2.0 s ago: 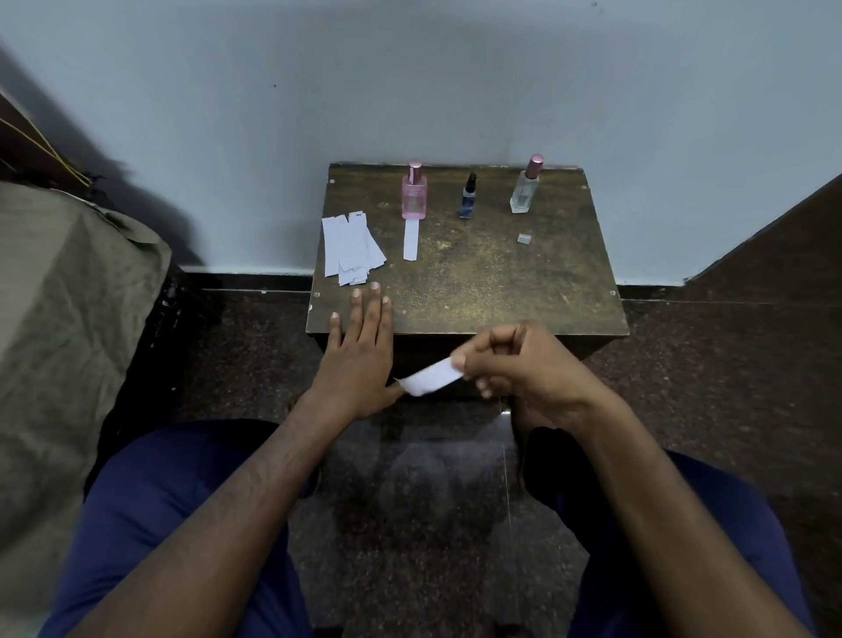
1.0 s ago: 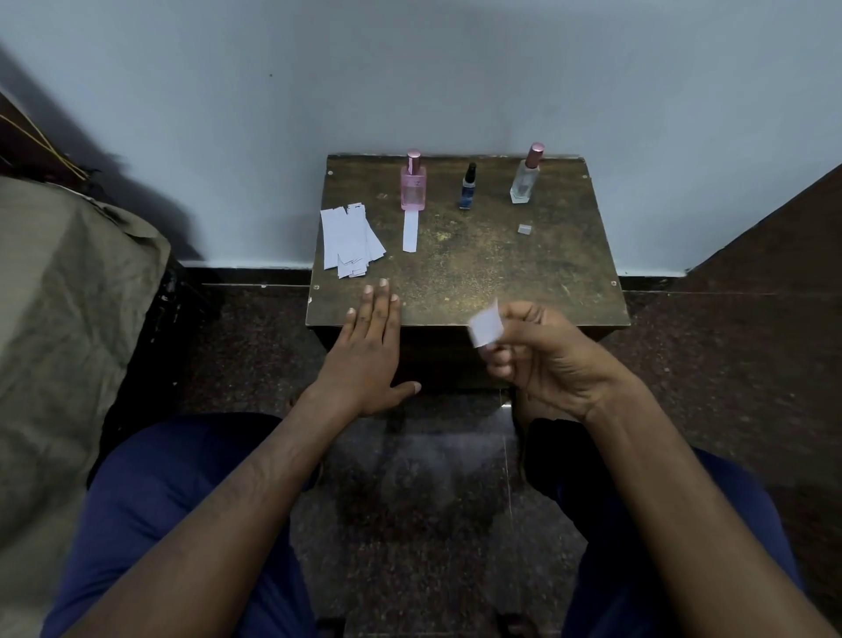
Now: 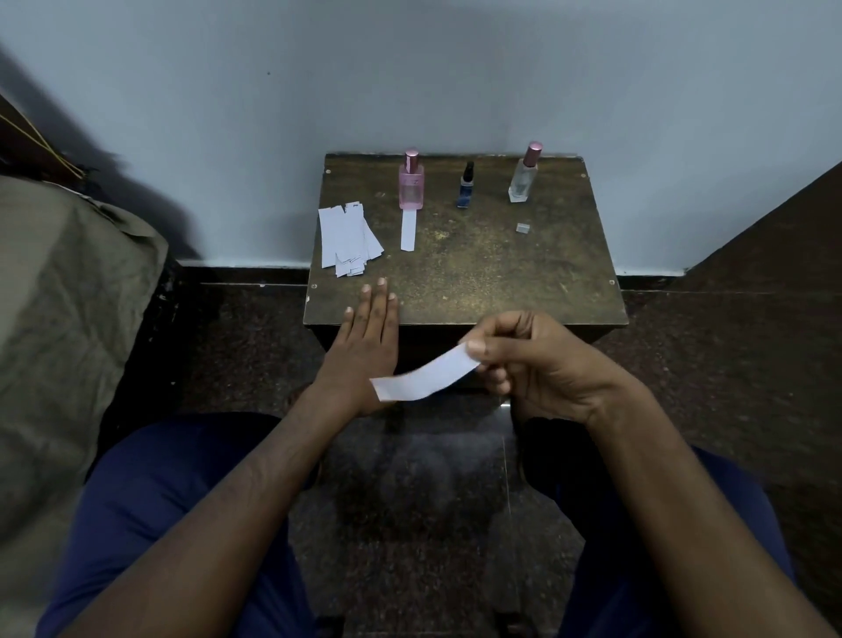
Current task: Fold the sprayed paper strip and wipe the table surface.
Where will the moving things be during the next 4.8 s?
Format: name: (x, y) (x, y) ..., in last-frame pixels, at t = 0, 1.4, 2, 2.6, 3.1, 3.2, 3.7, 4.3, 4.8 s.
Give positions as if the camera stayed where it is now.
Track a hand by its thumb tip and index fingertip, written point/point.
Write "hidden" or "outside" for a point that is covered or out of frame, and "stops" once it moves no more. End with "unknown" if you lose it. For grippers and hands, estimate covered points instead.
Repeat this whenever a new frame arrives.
white paper strip: (426, 379) (472, 253) (466, 410) (486, 295) (468, 359) (477, 356) (481, 352) (468, 368) (469, 376)
left hand: (411, 369)/(386, 291) (419, 373)/(388, 292) (419, 374)/(387, 292) (416, 372)/(390, 291) (409, 337)/(400, 301) (404, 322)/(405, 308) (422, 305)/(387, 344) (454, 344)/(448, 342) (454, 356)/(447, 354)
right hand: (461, 361)/(465, 358) (495, 297)/(493, 298) (477, 378)/(473, 381) (495, 300)/(502, 296) (494, 344)/(494, 344) (490, 336)/(487, 334) (488, 335)/(476, 326) (463, 354)/(467, 330) (455, 362)/(479, 345)

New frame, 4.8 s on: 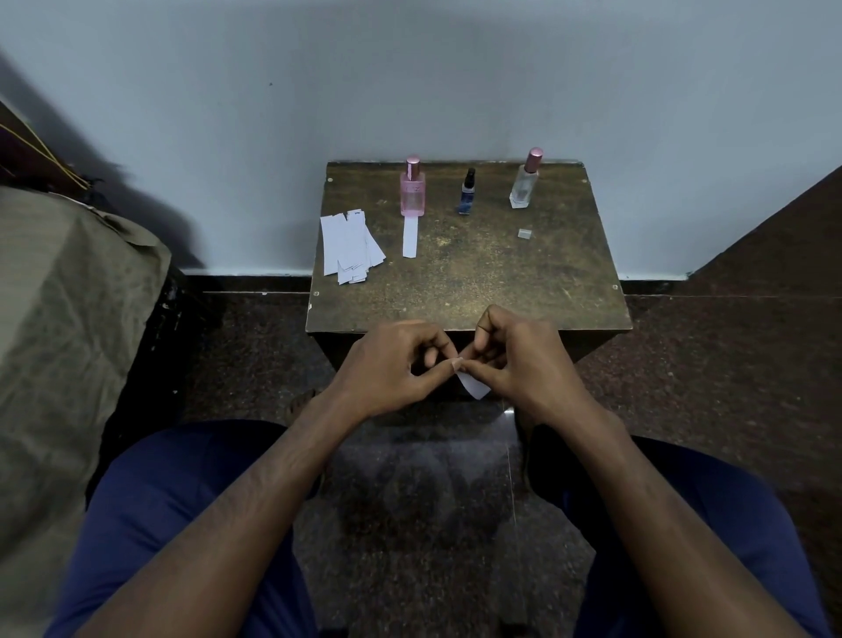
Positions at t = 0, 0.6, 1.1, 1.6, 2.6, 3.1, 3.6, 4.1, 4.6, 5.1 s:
white paper strip: (472, 383) (445, 359) (444, 390) (470, 355) (442, 297) (442, 335) (436, 330) (464, 342) (441, 358) (433, 344)
left hand: (457, 363)/(450, 361) (431, 354)/(418, 361) (431, 375)/(421, 382) (454, 346)/(459, 366) (439, 318)/(424, 340) (416, 318)/(399, 342) (424, 319)/(417, 346) (435, 317)/(424, 341) (424, 341)/(415, 353) (415, 332)/(406, 340)
right hand: (458, 369)/(482, 351) (515, 310)/(523, 309) (486, 366)/(507, 309) (488, 361)/(507, 308) (502, 358)/(510, 325) (493, 358)/(506, 324) (491, 352)/(507, 320) stops

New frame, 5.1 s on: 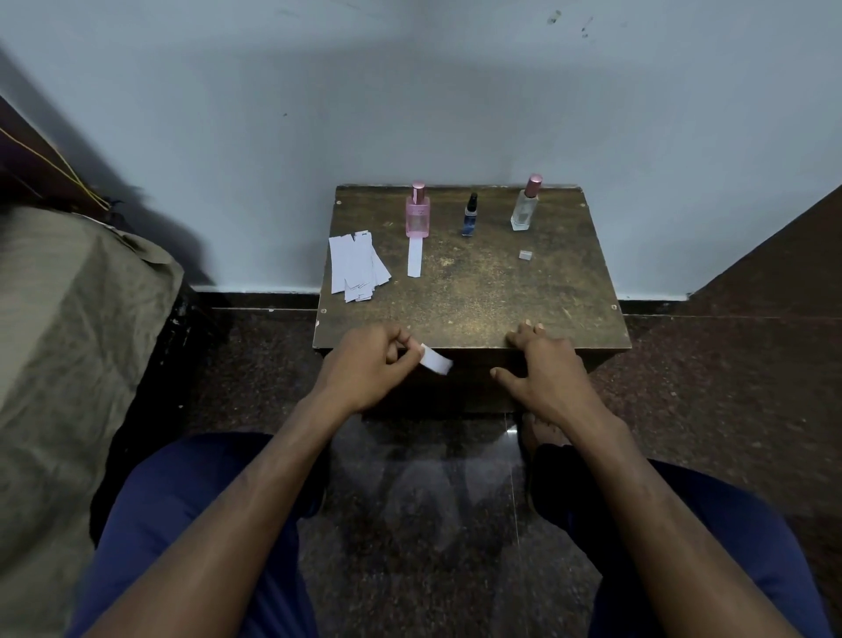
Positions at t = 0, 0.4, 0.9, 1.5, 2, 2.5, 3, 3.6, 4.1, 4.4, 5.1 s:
white paper strip: (435, 360) (438, 375) (453, 355) (454, 359) (454, 356) (458, 360) (444, 350) (464, 389) (490, 442) (478, 433) (476, 402)
left hand: (418, 349)/(410, 357) (448, 358)/(438, 368) (441, 349)/(433, 370) (431, 347)/(423, 357) (439, 344)/(435, 357) (444, 350)/(445, 358) (426, 336)/(418, 346) (447, 367)/(443, 374) (465, 396)/(449, 406) (465, 414)/(451, 422) (458, 387)/(454, 395)
right hand: (493, 368)/(510, 340) (492, 370)/(508, 343) (492, 371)/(508, 344) (491, 369)/(507, 344) (492, 367)/(509, 344) (492, 368)/(509, 341) (491, 368)/(508, 343) (493, 371)/(508, 347) (492, 367)/(509, 340) (493, 368)/(510, 341) (473, 333)/(454, 364)

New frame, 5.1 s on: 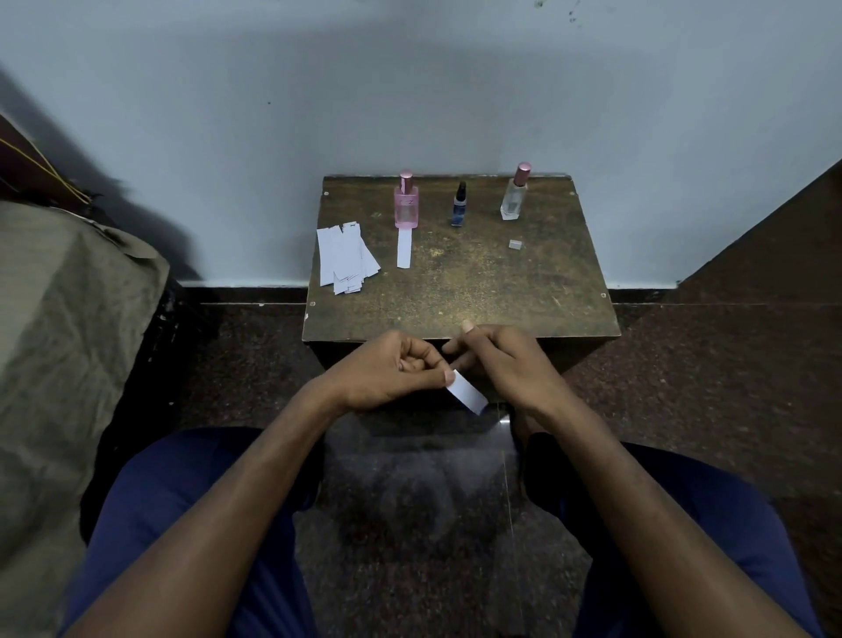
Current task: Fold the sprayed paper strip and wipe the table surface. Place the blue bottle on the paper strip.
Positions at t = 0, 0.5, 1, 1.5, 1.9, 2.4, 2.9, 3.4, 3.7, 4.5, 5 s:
white paper strip: (467, 392) (460, 370) (458, 333) (471, 292) (472, 275) (470, 274) (470, 274) (470, 274) (470, 274) (467, 261) (461, 248)
small blue spray bottle: (459, 208) (459, 208) (459, 208) (459, 208) (459, 208) (459, 208) (459, 208) (454, 209) (454, 209) (467, 191) (461, 200)
small clear bottle cap: (514, 245) (514, 245) (514, 245) (514, 245) (514, 245) (492, 207) (467, 164) (456, 190) (457, 192) (475, 173) (468, 183)
left hand: (449, 377)/(444, 385) (428, 339)/(423, 347) (432, 310)/(426, 317) (450, 258)/(446, 263) (459, 242)/(456, 243) (453, 215)/(446, 215) (459, 211)/(440, 190) (460, 212)/(460, 193) (459, 218)/(460, 199) (456, 233)/(454, 232) (451, 219)/(441, 220)
right hand: (463, 323)/(445, 354) (458, 339)/(445, 370) (466, 322)/(459, 347) (463, 277)/(465, 297) (473, 256)/(483, 283) (515, 244)/(508, 233) (472, 164)/(474, 160) (461, 188)/(466, 184) (463, 189)/(470, 189) (472, 183)/(476, 176) (467, 195)/(471, 191)

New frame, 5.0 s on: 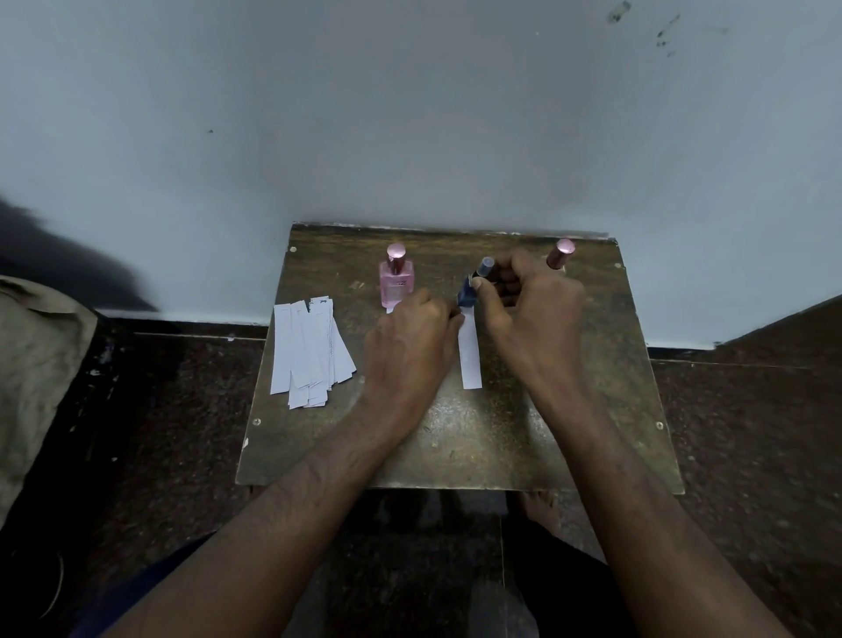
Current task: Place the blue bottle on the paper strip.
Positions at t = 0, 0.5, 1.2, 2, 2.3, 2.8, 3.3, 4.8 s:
white paper strip: (470, 347) (469, 348) (468, 334) (463, 334) stops
left hand: (458, 306)/(444, 302) (458, 323)/(454, 318) (453, 308)/(445, 302) (458, 310)/(453, 303) (457, 310)/(455, 304) (456, 314)/(453, 307) (449, 313)/(434, 337) (273, 312)/(259, 303)
right hand: (482, 280)/(488, 275) (483, 290)/(488, 282) (475, 279)/(477, 272) (475, 280)/(477, 271) (471, 280)/(474, 271) (475, 281)/(482, 268) (577, 257)/(615, 225) (438, 326)/(430, 315)

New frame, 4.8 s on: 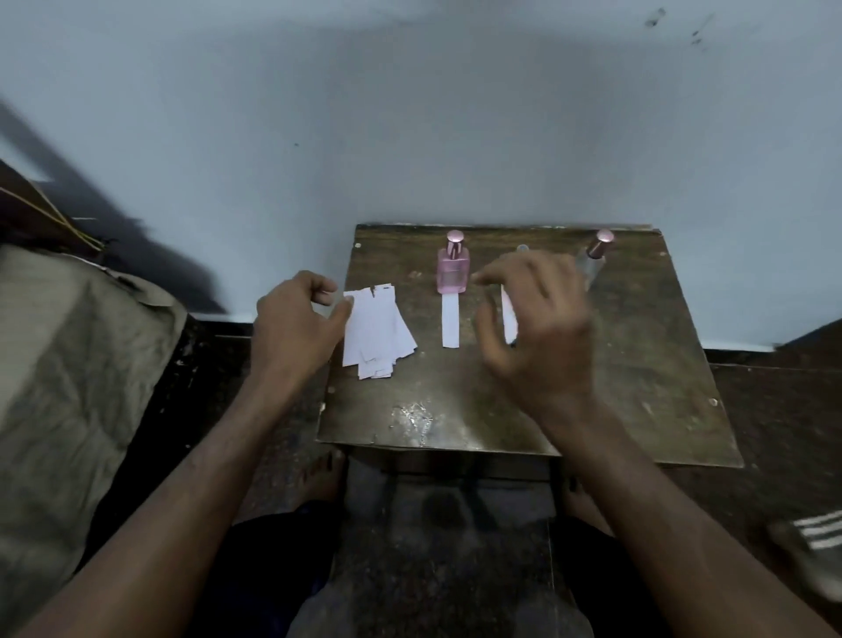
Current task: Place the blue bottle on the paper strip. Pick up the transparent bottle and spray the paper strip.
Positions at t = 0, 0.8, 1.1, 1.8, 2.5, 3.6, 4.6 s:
white paper strip: hidden (356, 317) (350, 320) (365, 318) (392, 332) (382, 337) (396, 336)
white paper strip: hidden hidden hidden hidden (400, 308) (414, 291) (502, 279)
left hand: (347, 293)/(335, 286) (352, 311)/(335, 285) (342, 314)/(334, 282) (360, 284)/(362, 299) (382, 294)/(383, 279) (406, 298)/(412, 296) (412, 304)/(411, 304)
right hand: (498, 293)/(490, 283) (371, 340)/(381, 313) (371, 340)/(381, 314) (366, 332)/(378, 317) (409, 316)/(414, 307) (412, 302)/(425, 280) (486, 265)/(501, 259)

